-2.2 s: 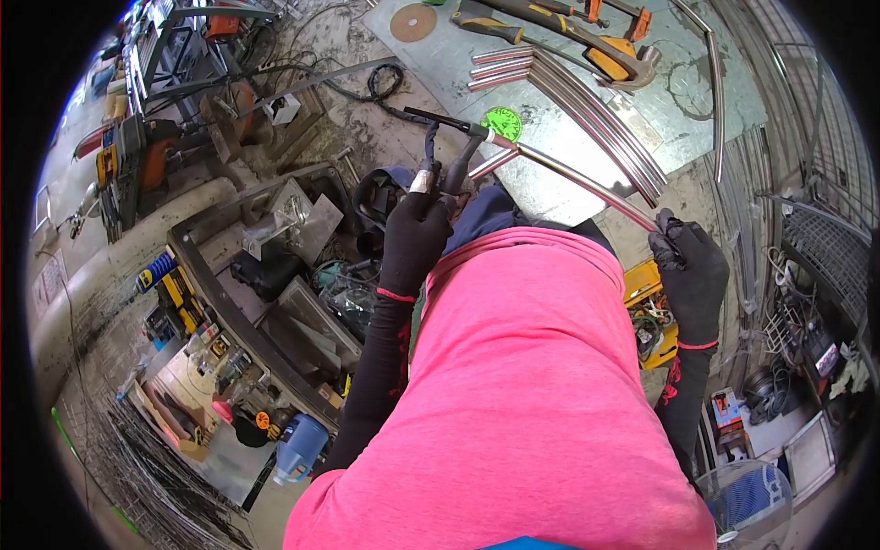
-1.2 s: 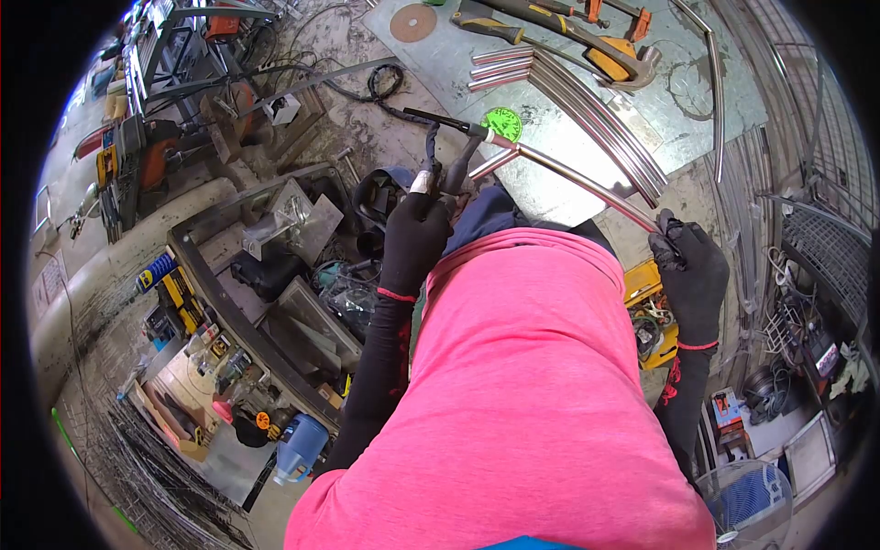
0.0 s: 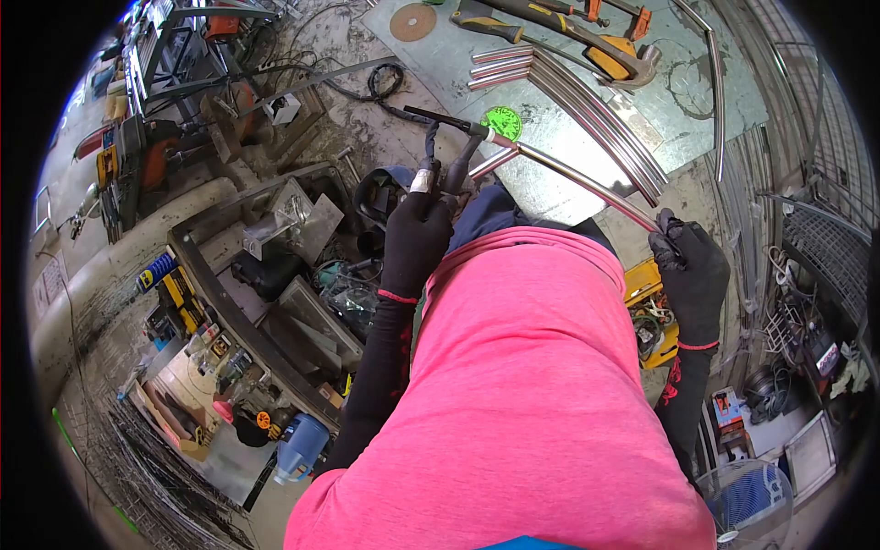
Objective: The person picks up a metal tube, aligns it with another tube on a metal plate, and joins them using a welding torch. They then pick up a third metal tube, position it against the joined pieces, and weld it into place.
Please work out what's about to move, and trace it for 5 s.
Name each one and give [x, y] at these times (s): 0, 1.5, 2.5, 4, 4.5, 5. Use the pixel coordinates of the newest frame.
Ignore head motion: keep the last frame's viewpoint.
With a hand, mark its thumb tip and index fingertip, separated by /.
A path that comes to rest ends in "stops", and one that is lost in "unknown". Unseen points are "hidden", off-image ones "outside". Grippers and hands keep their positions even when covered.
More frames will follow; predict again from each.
TIG welding torch with pink nozzle: [466, 151] [395, 159] [398, 151] [388, 162] [400, 156] [418, 154]
angled stainless steel tube: [564, 170] [571, 180] [565, 168] [551, 163] [550, 169] [544, 170]
left hand: [448, 201]/[442, 194] [397, 205]/[397, 194] [401, 202]/[398, 190] [398, 212]/[402, 210] [405, 209]/[409, 207] [416, 209]/[411, 187]
right hand: [657, 237]/[666, 215] [643, 246]/[652, 223] [643, 237]/[640, 225] [582, 188]/[575, 166] [560, 178]/[558, 158] [558, 184]/[551, 162]

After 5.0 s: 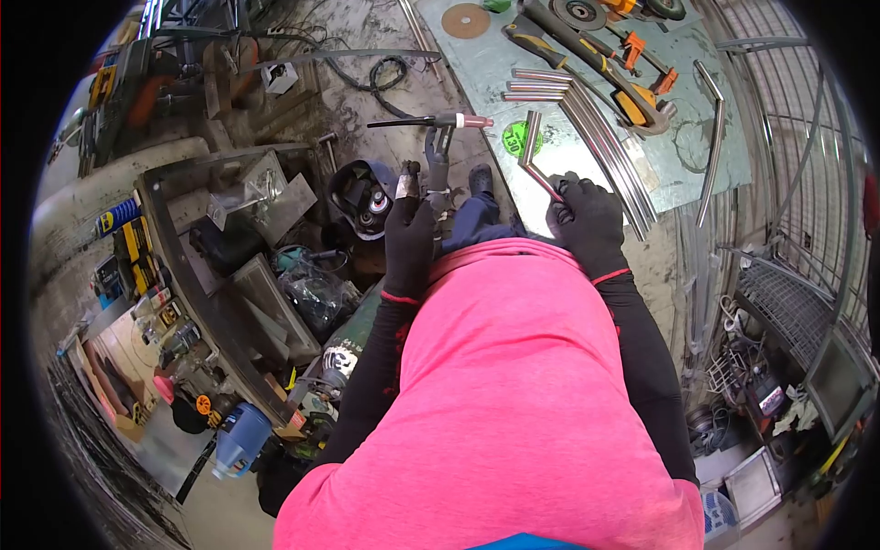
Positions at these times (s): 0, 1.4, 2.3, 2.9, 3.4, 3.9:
TIG welding torch with pink nozzle: [441, 146] [461, 199] [467, 198] stops
angled stainless steel tube: [550, 190] [529, 171] stops
left hand: [428, 200]/[424, 178] [482, 245]/[486, 239] [487, 243]/[493, 239] stops
right hand: [563, 205]/[561, 183] [481, 216]/[488, 218] stops

